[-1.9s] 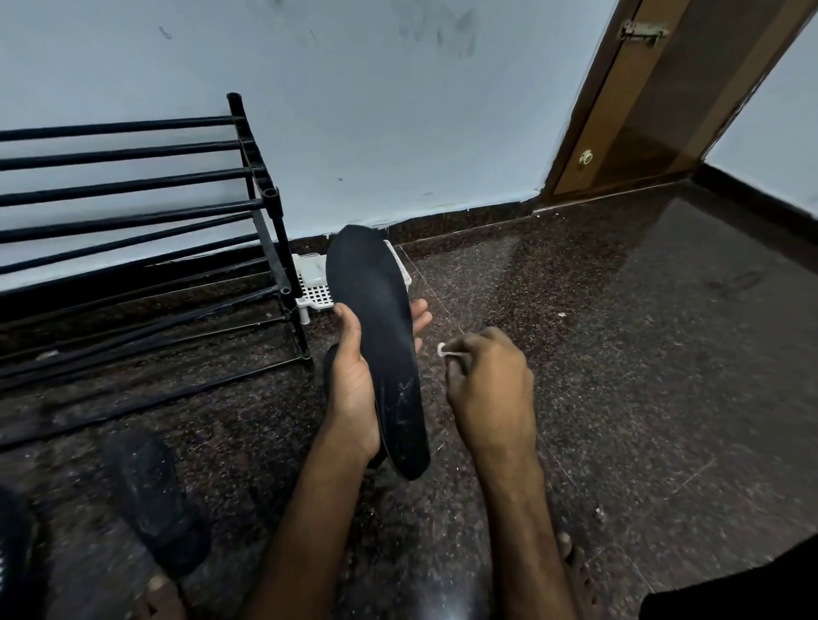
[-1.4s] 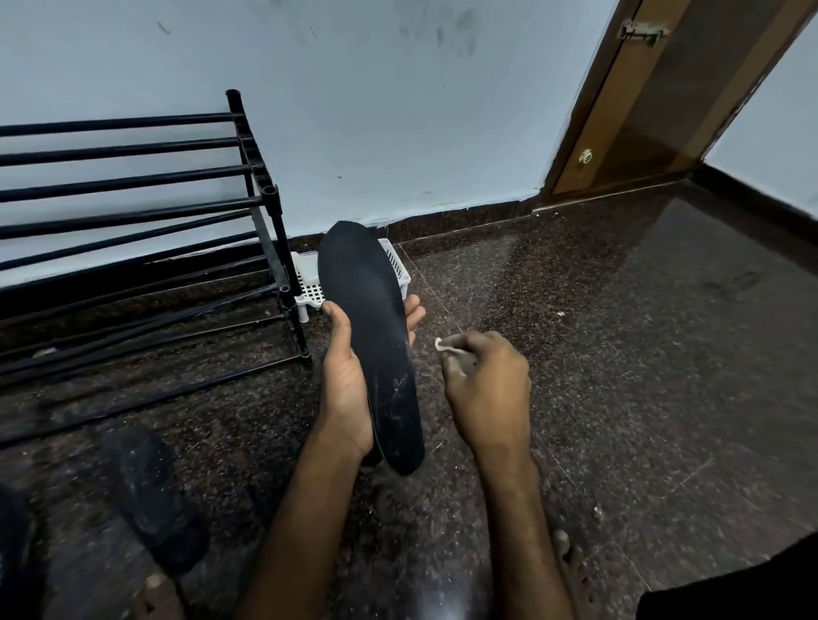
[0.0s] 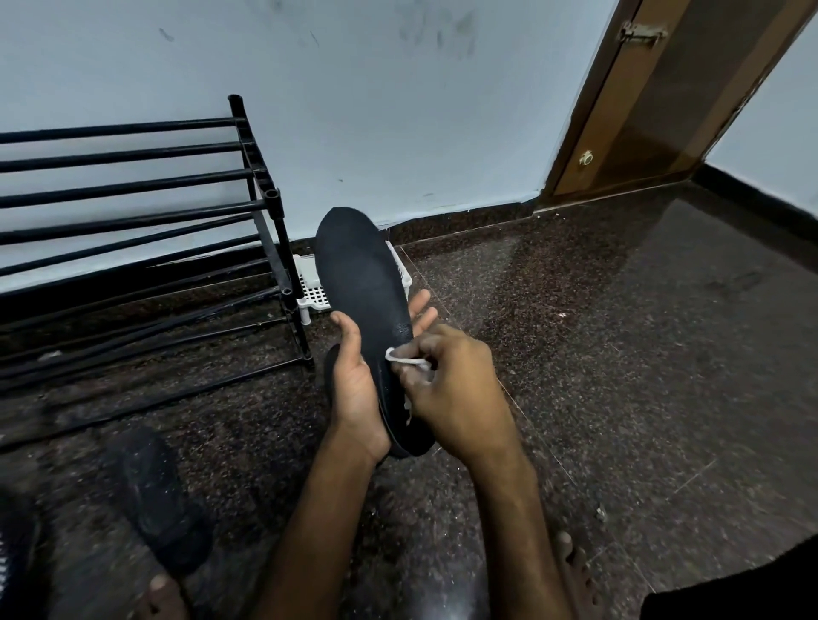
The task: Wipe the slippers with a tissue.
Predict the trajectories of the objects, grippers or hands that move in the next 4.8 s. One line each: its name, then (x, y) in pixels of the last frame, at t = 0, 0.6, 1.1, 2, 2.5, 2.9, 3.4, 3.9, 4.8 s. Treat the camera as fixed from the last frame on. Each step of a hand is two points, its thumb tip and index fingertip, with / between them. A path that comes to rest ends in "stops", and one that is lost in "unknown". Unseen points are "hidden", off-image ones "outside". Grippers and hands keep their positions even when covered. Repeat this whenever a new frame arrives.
black insole: (377, 322) (384, 327) (380, 328) (395, 319) (409, 319) (412, 315) (427, 329) (427, 339) (383, 359)
white tissue: (408, 362) (418, 355) (410, 375) (424, 321) (431, 337) (422, 339) (502, 355) (507, 361) (437, 395)
left hand: (340, 310)/(416, 309) (350, 309)/(426, 309) (337, 308)/(410, 301) (389, 311)/(421, 316) (399, 315)/(434, 320) (403, 319)/(444, 327) (413, 298)/(430, 313) (413, 307)/(430, 319) (334, 324)/(430, 324)
right hand: (401, 363)/(395, 356) (406, 357)/(402, 350) (396, 373)/(396, 370) (422, 325)/(418, 307) (429, 340)/(426, 325) (425, 338)/(419, 324) (505, 354)/(507, 338) (509, 361)/(509, 348) (417, 387)/(419, 380)

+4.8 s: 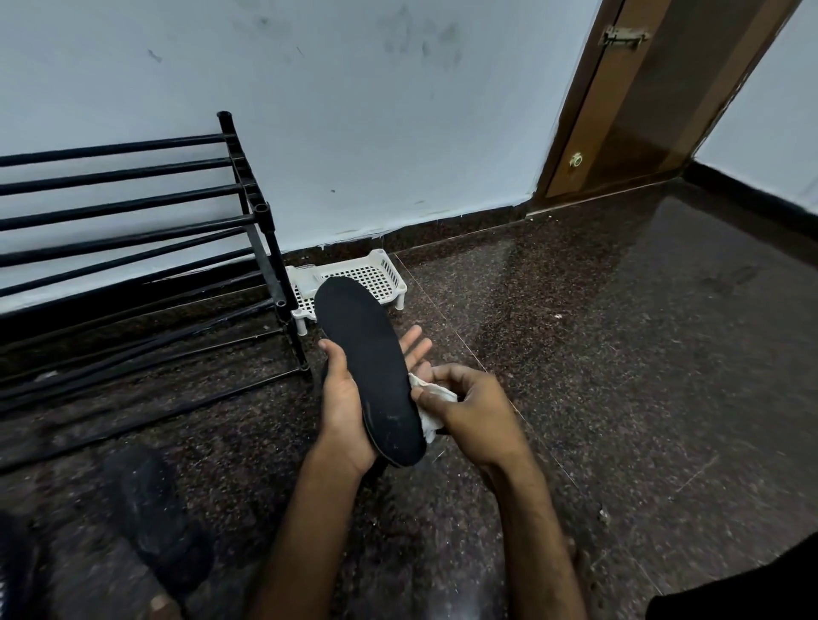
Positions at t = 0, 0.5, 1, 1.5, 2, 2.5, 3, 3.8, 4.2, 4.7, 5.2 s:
black insole: (376, 368) (379, 356) (353, 337) (350, 344) (367, 356) (377, 355) (376, 347) (383, 325) (382, 319) (381, 309) (401, 310)
white tissue: (431, 403) (440, 367) (387, 396) (403, 401) (394, 408) (414, 373) (411, 400) (400, 376) (400, 363) (391, 381) (408, 361)
left hand: (326, 335)/(421, 332) (346, 336)/(419, 331) (317, 335)/(386, 318) (324, 332)/(379, 314) (338, 343)/(402, 325) (346, 336)/(418, 328) (347, 336)/(413, 327) (360, 334)/(432, 323) (365, 335)/(431, 325) (368, 338)/(432, 331) (373, 340)/(429, 337)
right hand: (410, 395)/(412, 388) (424, 361)/(428, 349) (380, 401)/(368, 396) (396, 400)/(388, 399) (392, 409)/(381, 406) (410, 375)/(410, 369) (400, 400)/(399, 398) (389, 376)/(385, 367) (390, 364)/(388, 354) (385, 381)/(379, 374) (403, 362)/(400, 354)

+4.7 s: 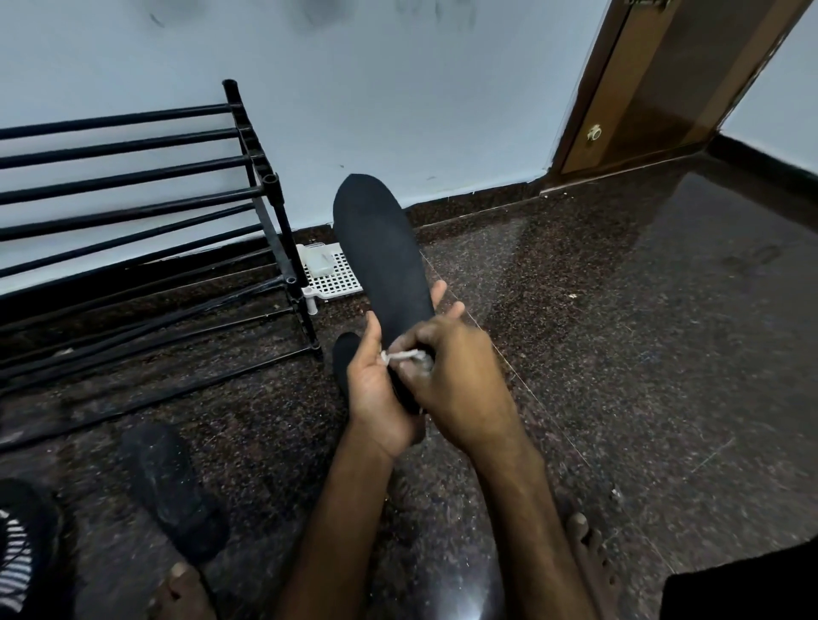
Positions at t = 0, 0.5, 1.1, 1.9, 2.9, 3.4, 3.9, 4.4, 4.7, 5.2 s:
black insole: (394, 284) (412, 283) (397, 304) (376, 279) (349, 368) (290, 437) (302, 425) (299, 421) (307, 422) (307, 422)
white tissue: (405, 357) (423, 336) (418, 375) (419, 364) (455, 401) (393, 440) (392, 451) (366, 459) (359, 464) (354, 457)
left hand: (380, 313)/(446, 306) (386, 315)/(443, 312) (371, 312)/(434, 307) (356, 306)/(411, 302) (337, 373)/(343, 363) (293, 436)/(290, 436) (305, 433)/(299, 427) (309, 432)/(294, 419) (233, 429)/(222, 431) (173, 496)/(148, 525)
right hand: (399, 357)/(393, 349) (417, 338)/(414, 330) (409, 378)/(406, 376) (403, 367)/(402, 363) (442, 387)/(441, 382) (389, 429)/(386, 423) (388, 439)/(386, 434) (363, 447)/(359, 442) (354, 448)/(350, 447) (351, 443)/(346, 445)

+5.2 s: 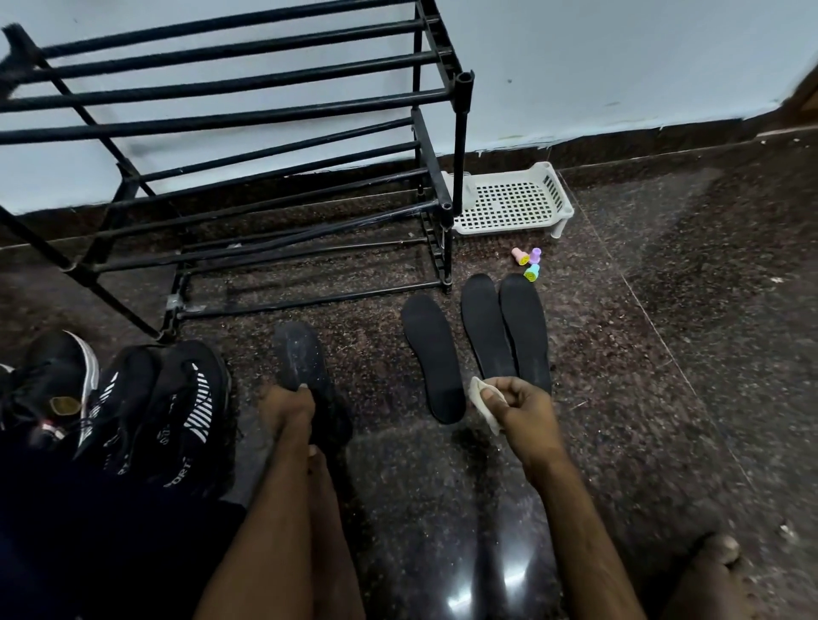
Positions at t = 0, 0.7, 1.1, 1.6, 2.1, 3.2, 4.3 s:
dusty black insole: (311, 381) (503, 304) (675, 347) (674, 344) (667, 352) (654, 373) (639, 343)
white tissue: (486, 403) (605, 375) (742, 411) (725, 416) (741, 414) (730, 426) hidden
left hand: (306, 388)/(284, 405) (478, 323)/(480, 308) (654, 313)/(647, 298) (667, 297)/(661, 270) (655, 416)/(661, 355) (675, 273)/(676, 257) (596, 256)/(683, 278)
right hand: (484, 388)/(479, 389) (610, 366)/(587, 346) (705, 390)/(698, 382) (690, 397)/(681, 393) (707, 394)/(694, 388) (688, 404)/(688, 402) (668, 372)/(664, 378)

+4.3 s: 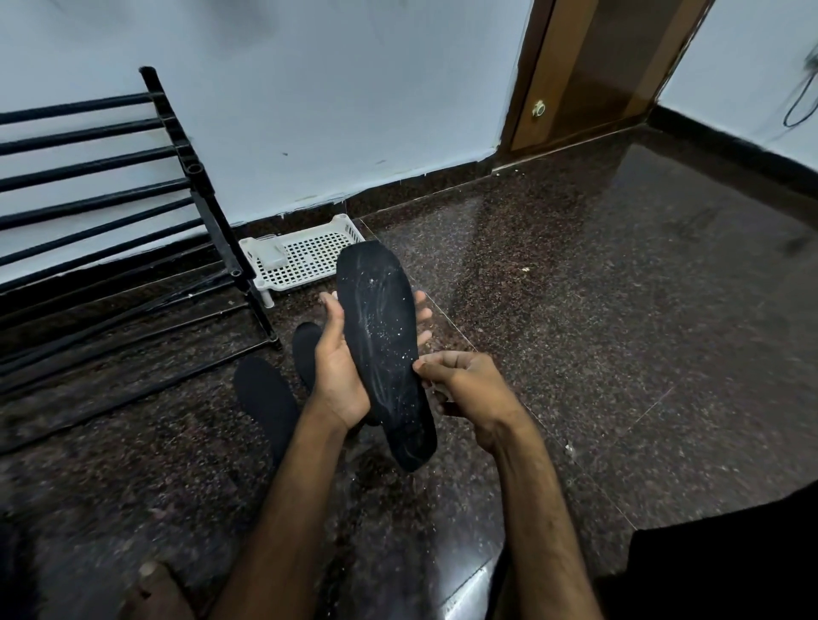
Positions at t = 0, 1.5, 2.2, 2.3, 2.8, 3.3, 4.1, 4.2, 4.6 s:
dusty black insole: (386, 350) (417, 374) (412, 380) (408, 381) (404, 380) (411, 383) (405, 384) stops
white tissue: hidden (451, 276) (454, 283) (427, 283) (448, 294) (442, 279) (415, 298) (440, 296) (448, 284)
left hand: (331, 293)/(406, 293) (396, 305)/(451, 310) (394, 307)/(447, 313) (392, 305)/(444, 308) (384, 302)/(440, 309) (398, 303)/(450, 310) (389, 299)/(443, 305) (382, 297)/(439, 309) (383, 297)/(436, 307)
right hand: (415, 365)/(412, 370) (441, 274)/(443, 260) (446, 280)/(448, 268) (418, 284)/(417, 270) (437, 291)/(439, 280) (434, 279)/(435, 267) (410, 297)/(408, 284) (430, 296)/(428, 282) (441, 282)/(440, 268)

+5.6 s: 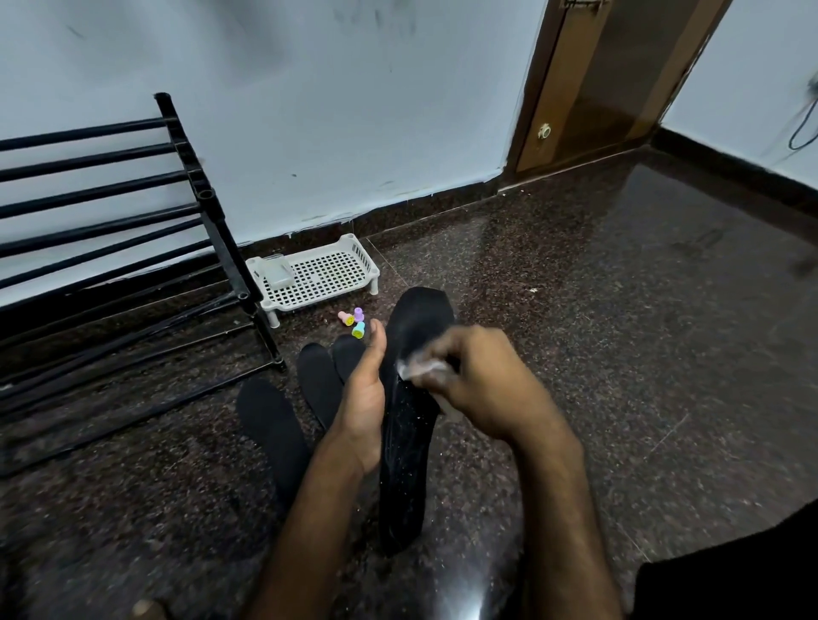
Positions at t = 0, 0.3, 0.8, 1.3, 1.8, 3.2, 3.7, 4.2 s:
dusty black insole: (408, 417) (416, 420) (411, 420) (417, 419) (407, 417) (394, 403) (401, 398) (394, 396)
white tissue: (423, 371) (419, 330) (435, 325) (464, 332) (497, 336) (459, 328) (447, 330) (441, 346)
left hand: (382, 323)/(454, 341) (391, 327)/(454, 341) (389, 326)/(452, 338) (390, 328)/(456, 343) (371, 325)/(440, 336) (376, 312)/(421, 325) (425, 331)/(420, 329) (422, 336)/(403, 321)
right hand: (415, 370)/(408, 364) (416, 337)/(407, 322) (427, 331)/(424, 314) (455, 330)/(455, 320) (499, 318)/(497, 318) (472, 315)/(462, 322) (453, 328)/(442, 332) (445, 337)/(443, 338)

